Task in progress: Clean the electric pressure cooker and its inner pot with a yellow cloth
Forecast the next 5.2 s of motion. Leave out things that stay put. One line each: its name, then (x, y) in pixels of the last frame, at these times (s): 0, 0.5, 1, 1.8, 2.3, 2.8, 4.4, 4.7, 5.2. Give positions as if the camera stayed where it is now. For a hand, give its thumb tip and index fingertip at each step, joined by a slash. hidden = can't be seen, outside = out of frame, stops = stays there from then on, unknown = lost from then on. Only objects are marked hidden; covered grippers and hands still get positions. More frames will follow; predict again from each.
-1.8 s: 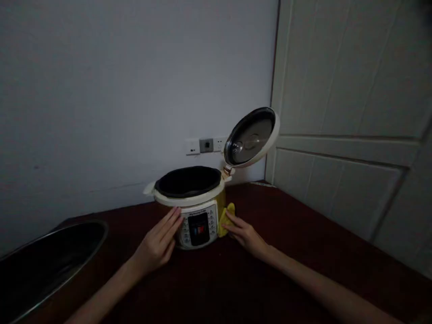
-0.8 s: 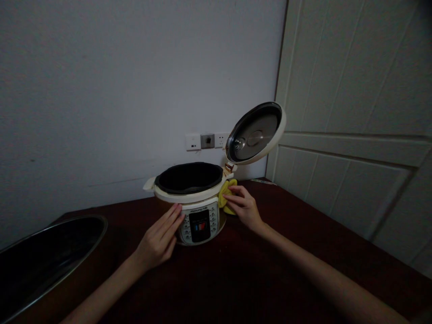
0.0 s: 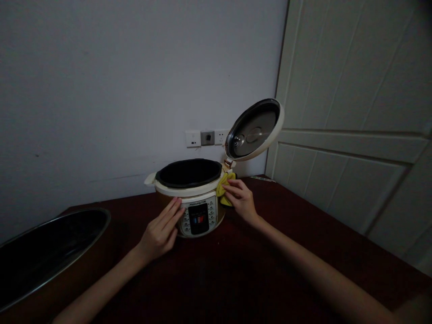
yellow cloth: (225, 188) (241, 204) (229, 206) (213, 273) (199, 278) (197, 269) (191, 246) (203, 245) (198, 245)
left hand: (173, 226)/(187, 210) (172, 235)/(189, 224) (212, 296)/(227, 285) (202, 270)/(203, 246) (192, 270)/(195, 259) (187, 256)/(183, 261) (183, 237)/(181, 246) (193, 239)/(191, 248) (187, 239)/(185, 248)
right hand: (226, 193)/(221, 187) (240, 197)/(236, 196) (225, 201)/(225, 201) (214, 276)/(206, 271) (214, 284)/(212, 264) (213, 241)/(214, 256) unknown

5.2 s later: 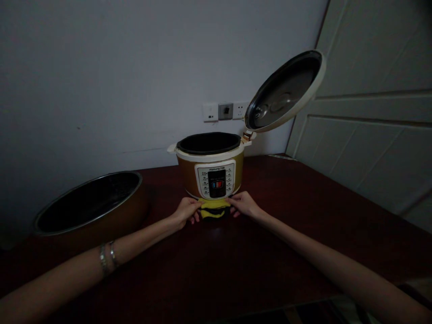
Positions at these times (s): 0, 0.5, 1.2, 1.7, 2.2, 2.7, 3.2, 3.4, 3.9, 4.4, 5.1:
yellow cloth: (214, 208) (206, 207) (208, 205) (225, 204) (213, 208) (216, 207) (228, 205) (220, 207) (223, 206) (211, 207) (233, 208)
left hand: (205, 202)/(203, 209) (199, 199)/(195, 207) (199, 197)/(197, 204) (214, 202)/(215, 208) (202, 202)/(201, 209) (202, 201)/(203, 208) (214, 203)/(212, 213) (206, 202)/(204, 212) (209, 201)/(205, 211) (201, 198)/(201, 204) (221, 205)/(221, 213)

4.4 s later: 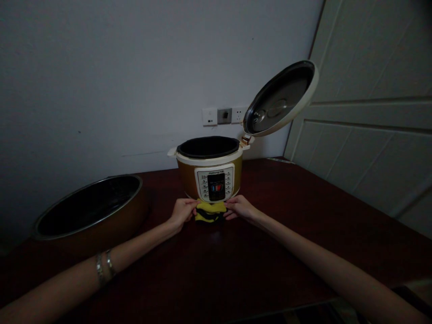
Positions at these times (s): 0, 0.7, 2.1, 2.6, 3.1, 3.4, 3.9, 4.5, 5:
yellow cloth: (211, 211) (232, 211) (240, 180) (245, 196) (237, 200) (222, 212) (201, 211) (194, 179) (195, 198)
left hand: (200, 201)/(201, 208) (220, 209)/(221, 216) (197, 174)/(201, 176) (191, 178)/(194, 184) (207, 217)/(205, 229) (205, 217)/(199, 227) (198, 212)/(195, 213) (192, 191)/(193, 182) (196, 208)/(197, 206)
right hand: (222, 206)/(222, 209) (238, 197)/(239, 199) (238, 176)/(237, 170) (243, 188)/(242, 185) (238, 192)/(240, 192) (226, 206)/(225, 206) (213, 215)/(216, 208) (228, 220)/(227, 218) (228, 224)/(226, 221)

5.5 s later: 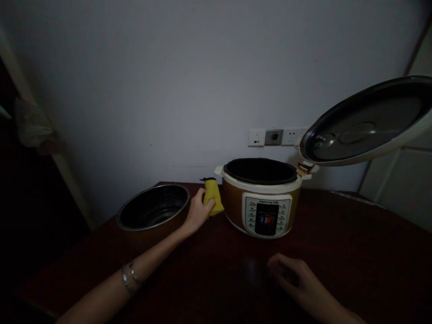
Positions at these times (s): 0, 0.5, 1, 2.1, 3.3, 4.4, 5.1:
yellow cloth: (213, 196) (211, 175) (222, 178) (221, 190) (228, 203) (223, 232) (229, 203)
left hand: (212, 200)/(211, 198) (212, 183)/(206, 172) (223, 183)/(223, 178) (220, 195)/(221, 187) (228, 201)/(232, 194) (225, 225)/(226, 224) (226, 191)/(224, 190)
right hand: (275, 276)/(269, 276) (288, 203)/(280, 184) (289, 206)/(291, 184) unknown

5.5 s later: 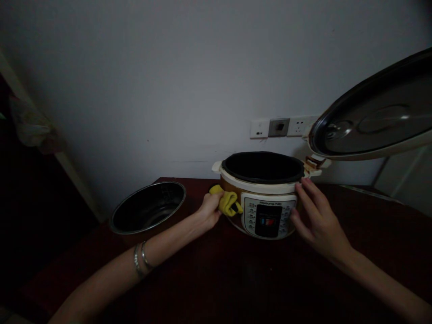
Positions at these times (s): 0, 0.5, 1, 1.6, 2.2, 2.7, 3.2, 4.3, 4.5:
yellow cloth: (227, 201) (231, 225) (230, 223) (229, 220) (230, 222) (237, 234) (244, 239) (259, 277) (260, 252)
left hand: (225, 193)/(225, 191) (227, 215)/(227, 211) unknown

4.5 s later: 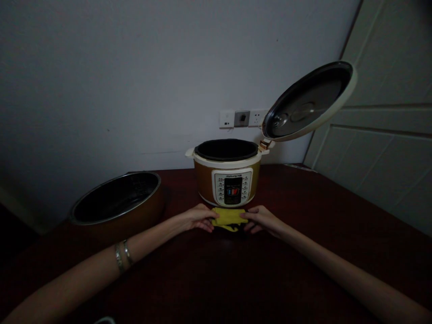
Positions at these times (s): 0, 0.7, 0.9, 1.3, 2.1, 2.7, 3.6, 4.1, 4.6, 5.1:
yellow cloth: (229, 219) (228, 215) (225, 214) (227, 214) (234, 214) (231, 214) (262, 179) (259, 182) (261, 186) (271, 219)
left hand: (222, 217)/(219, 220) (220, 211)/(219, 217) (217, 210)/(216, 216) (219, 209)/(216, 218) (225, 207)/(223, 218) (222, 206)/(218, 215) (242, 186)/(240, 175) (171, 139)/(171, 134) (186, 142)/(189, 137) (190, 144)/(193, 145)
right hand: (238, 216)/(240, 220) (236, 210)/(240, 215) (234, 210)/(237, 215) (235, 210)/(240, 214) (243, 206)/(246, 210) (242, 204)/(242, 208) (267, 167)/(267, 166) (262, 169)/(263, 167) (261, 174)/(259, 171) (257, 200)/(256, 199)

